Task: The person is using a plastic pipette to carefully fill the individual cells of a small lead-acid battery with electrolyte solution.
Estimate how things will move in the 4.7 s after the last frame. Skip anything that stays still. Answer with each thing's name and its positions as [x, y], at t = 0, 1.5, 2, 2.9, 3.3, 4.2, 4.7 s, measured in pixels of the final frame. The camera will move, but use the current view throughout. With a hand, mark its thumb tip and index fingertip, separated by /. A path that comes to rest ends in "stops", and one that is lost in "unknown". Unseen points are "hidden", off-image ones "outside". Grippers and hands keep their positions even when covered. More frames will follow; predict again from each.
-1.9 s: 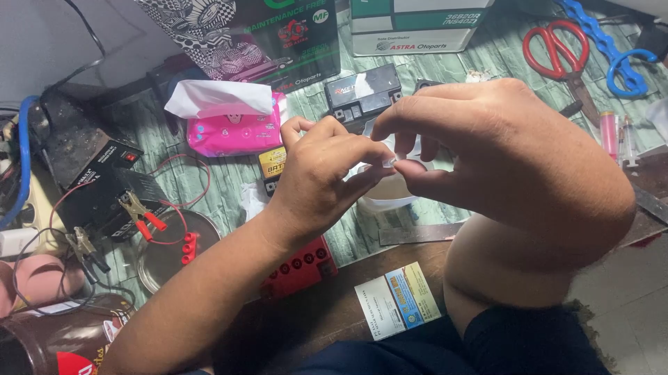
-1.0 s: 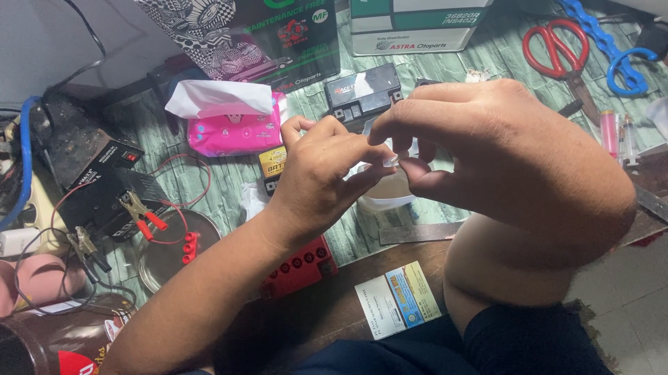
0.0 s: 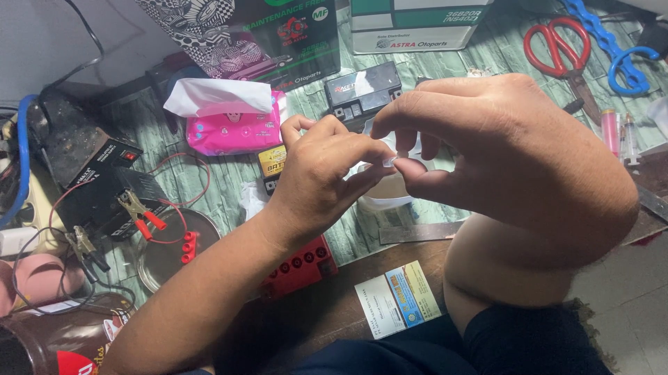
right hand: [391, 164]/[383, 140] [405, 147]/[386, 138] [402, 156]/[394, 143] [396, 158]/[396, 136] [412, 152]/[396, 141] [417, 150]/[401, 149] [406, 153]/[405, 146]

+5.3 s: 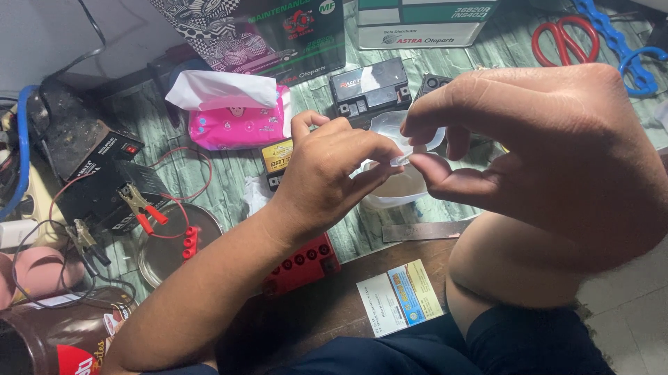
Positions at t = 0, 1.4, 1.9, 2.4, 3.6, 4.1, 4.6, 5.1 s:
thin clear plastic syringe: [400, 159] [399, 160] [390, 153] [358, 196] [251, 280] [269, 269] [261, 274] [262, 272]
left hand: [403, 164]/[392, 162] [401, 163]/[391, 161] [395, 166]/[392, 158] [378, 184]/[378, 178] [265, 281]/[244, 278] [273, 273]/[262, 266] [268, 273]/[260, 265] [277, 266]/[270, 261]
right hand: [405, 145]/[417, 141] [409, 141]/[420, 140] [377, 152]/[401, 146] [326, 201]/[330, 168] [269, 273]/[256, 243] [279, 263]/[278, 236] [267, 274]/[259, 253] [259, 274]/[257, 264]

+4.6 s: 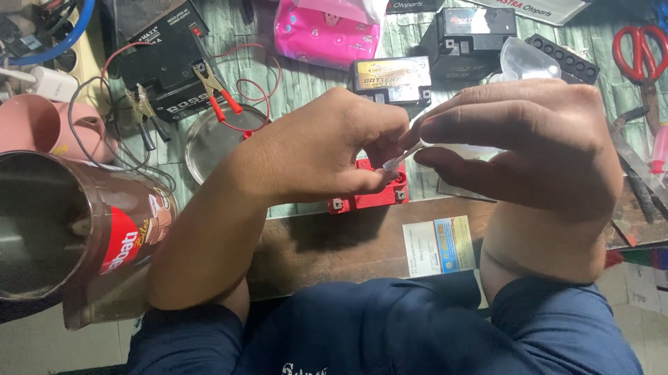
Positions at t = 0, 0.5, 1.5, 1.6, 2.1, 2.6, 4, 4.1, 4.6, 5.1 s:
left hand: [379, 173]/[382, 159] [384, 170]/[383, 162] [380, 168]/[393, 164] [379, 168]/[392, 164] [379, 168]/[390, 165] [381, 171]/[392, 168] [380, 173]/[390, 170] [382, 171]/[389, 171] stops
right hand: [413, 159]/[430, 128] [407, 157]/[421, 140] [410, 147]/[422, 137] [409, 143]/[422, 140] [412, 153]/[423, 148] [411, 165]/[425, 158] [410, 168]/[425, 160] [412, 168]/[425, 161] [406, 168]/[419, 162] [407, 169]/[421, 166]

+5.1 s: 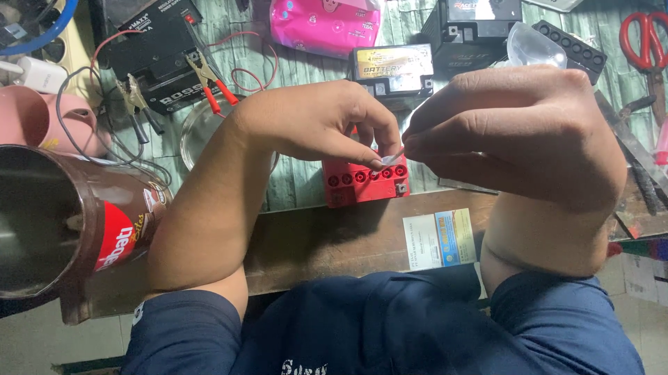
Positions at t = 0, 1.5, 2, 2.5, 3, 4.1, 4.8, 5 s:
right hand: [409, 159]/[424, 156] [404, 173]/[412, 162] [409, 167]/[410, 162] [410, 166]/[408, 163] [414, 160]/[408, 162] [409, 163]/[405, 163] stops

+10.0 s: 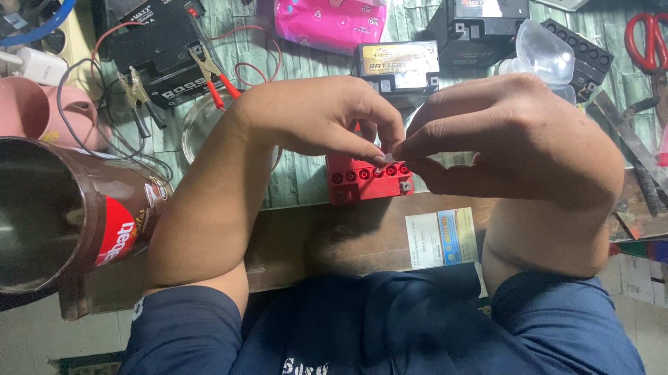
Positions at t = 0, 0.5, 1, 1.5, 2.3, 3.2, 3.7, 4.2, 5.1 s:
thin clear plastic syringe: [388, 159] [388, 159] [388, 158] [389, 159] [387, 160] [413, 150] [552, 108] outside [589, 57]
left hand: [384, 161]/[394, 160] [385, 160]/[395, 159] [384, 160]/[395, 159] [384, 159]/[397, 159] [384, 159]/[397, 158] [403, 160]/[418, 150] [457, 105]/[469, 70] [508, 103]/[525, 78] [565, 90]/[575, 68]
right hand: [411, 161]/[407, 166] [409, 161]/[408, 168] [410, 162]/[404, 164] [411, 160]/[405, 164] [406, 167]/[399, 165] [410, 161]/[422, 155] [607, 136]/[602, 133] outside [588, 67]/[604, 65]

